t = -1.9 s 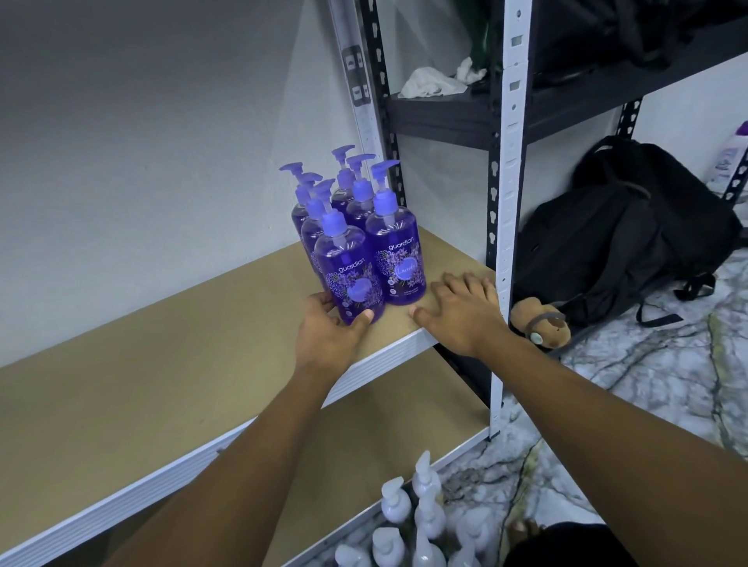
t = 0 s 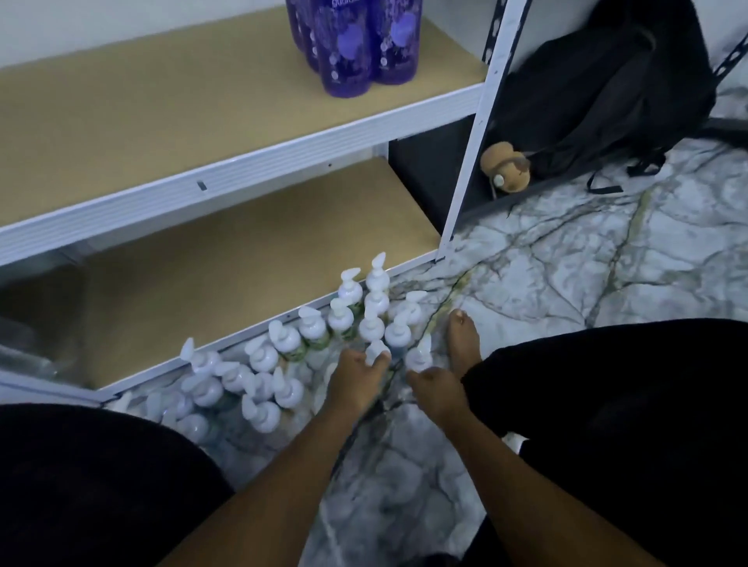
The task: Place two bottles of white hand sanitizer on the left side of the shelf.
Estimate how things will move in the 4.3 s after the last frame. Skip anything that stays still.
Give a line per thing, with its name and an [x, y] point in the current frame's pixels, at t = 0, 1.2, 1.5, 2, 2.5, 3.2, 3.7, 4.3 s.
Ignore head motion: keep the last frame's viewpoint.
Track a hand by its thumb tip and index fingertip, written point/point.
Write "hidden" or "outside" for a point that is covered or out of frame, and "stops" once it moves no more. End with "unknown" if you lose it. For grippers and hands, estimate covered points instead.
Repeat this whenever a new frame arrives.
white pump bottle with blue label: [376, 357] [386, 342] [348, 280] outside [25, 229] [68, 206] [73, 99] [106, 90]
white pump bottle with blue label: [420, 362] [438, 334] [429, 266] [161, 212] [126, 197] [136, 172] [138, 28] [171, 53]
left hand: [390, 349]/[375, 373] [407, 341]/[394, 331] [361, 273]/[344, 263] outside/[17, 146] outside/[66, 188] [98, 204]/[96, 192] [86, 71]/[88, 82] [107, 53]/[122, 83]
right hand: [410, 370]/[414, 385] [426, 331]/[444, 318] [418, 259]/[433, 250] [156, 162]/[189, 184] [135, 166]/[148, 181] [157, 207]/[184, 143] [150, 67]/[166, 7] [173, 92]/[197, 27]

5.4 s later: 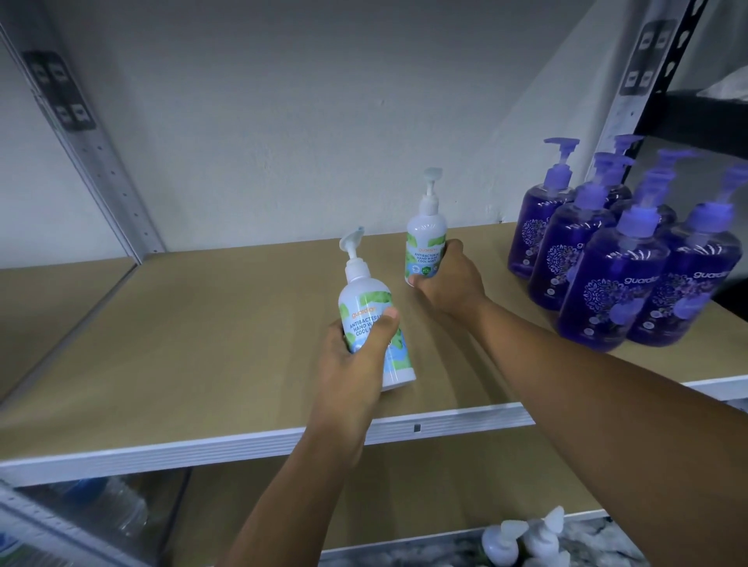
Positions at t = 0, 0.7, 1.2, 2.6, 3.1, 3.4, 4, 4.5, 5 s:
white pump bottle with blue label: [375, 331] [378, 331] [399, 333] [385, 249] stops
left hand: [397, 314]/[382, 321] [401, 322]/[384, 320] [423, 357]/[383, 309] [394, 278]/[368, 267] [396, 285]/[357, 270] [414, 359]/[388, 338] outside outside outside
right hand: [412, 276]/[436, 257] [443, 334]/[455, 303] [444, 334]/[457, 318] [445, 332]/[459, 316] [445, 333]/[459, 318] [474, 375]/[477, 361] outside outside outside

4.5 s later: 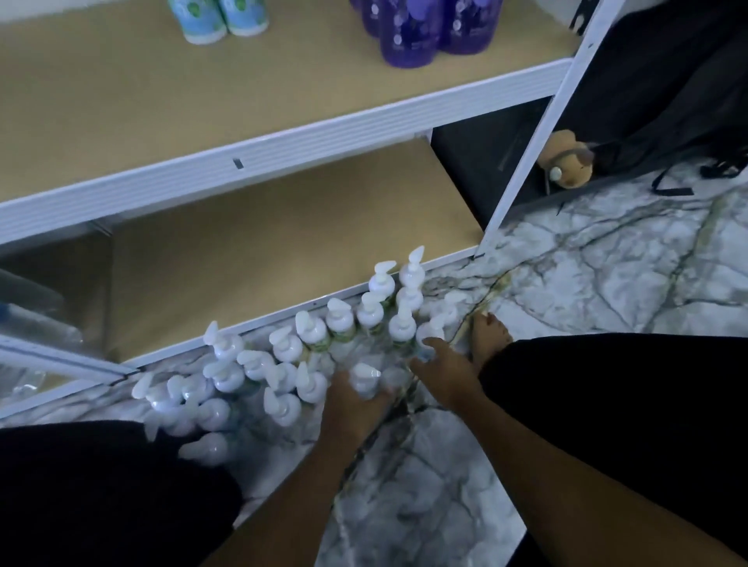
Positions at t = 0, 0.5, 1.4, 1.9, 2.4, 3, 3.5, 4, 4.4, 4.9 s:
white pump bottle with blue label: [366, 382] [366, 374] [326, 349] outside outside outside outside outside outside outside
white pump bottle with green label: [402, 331] [402, 331] [387, 308] [268, 202] [224, 214] [218, 218] [163, 169] [40, 47] [36, 63] [17, 47]
left hand: [390, 387]/[378, 391] [389, 373]/[358, 365] [355, 350]/[330, 334] [50, 184]/[60, 179] [67, 262]/[91, 227] [91, 251]/[59, 245] [39, 194]/outside outside outside outside
right hand: [411, 362]/[422, 347] [383, 336]/[414, 310] [368, 315]/[393, 303] [213, 154]/[254, 149] [195, 237]/[198, 182] [135, 251]/[206, 182] [112, 203]/[149, 129] outside [13, 95]/[23, 21] [21, 101]/[34, 50]

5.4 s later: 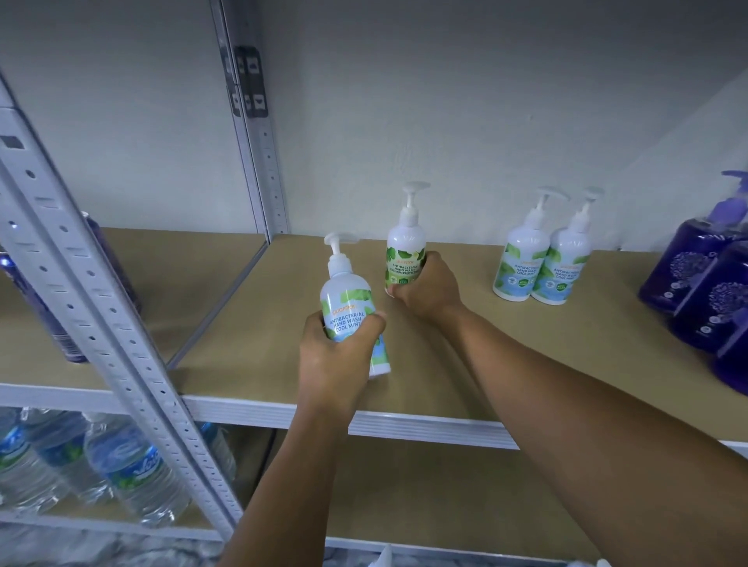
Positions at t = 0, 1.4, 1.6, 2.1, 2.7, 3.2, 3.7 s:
white pump bottle with blue label: [354, 323] [551, 353] [546, 352] [547, 295] [544, 281] [546, 283] [549, 289]
left hand: [379, 312]/[358, 315] [569, 375]/[528, 324] [548, 402]/[519, 350] [561, 335]/[519, 307] [554, 317]/[519, 294] [557, 325]/[515, 300] [621, 431]/[616, 444]
right hand: [390, 287]/[412, 268] [583, 362]/[589, 345] [582, 362]/[589, 347] [581, 363]/[590, 348] [582, 360]/[589, 351] [583, 363]/[591, 351] [735, 488]/[710, 464]

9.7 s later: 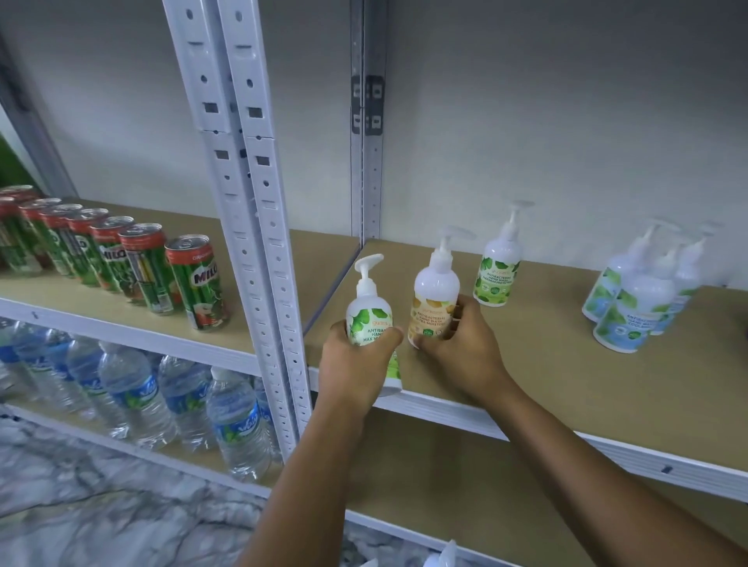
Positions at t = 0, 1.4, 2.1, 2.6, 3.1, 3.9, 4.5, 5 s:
white pump bottle with green label: [373, 339] [406, 322] [568, 354] [549, 345] [557, 302] [542, 279] stops
white pump bottle with orange label: [434, 306] [406, 254] stops
left hand: [398, 330]/[377, 333] [431, 313]/[404, 314] [583, 367]/[544, 319] [557, 389]/[510, 351] [573, 334]/[527, 315] [550, 304]/[517, 309] [549, 304]/[518, 309] [557, 320]/[521, 313]
right hand: [413, 337]/[439, 302] [448, 315]/[459, 302] [604, 394]/[608, 367] [601, 394]/[607, 369] [606, 396]/[606, 374] [603, 397]/[608, 372] [602, 396]/[607, 371] [605, 406]/[606, 387]

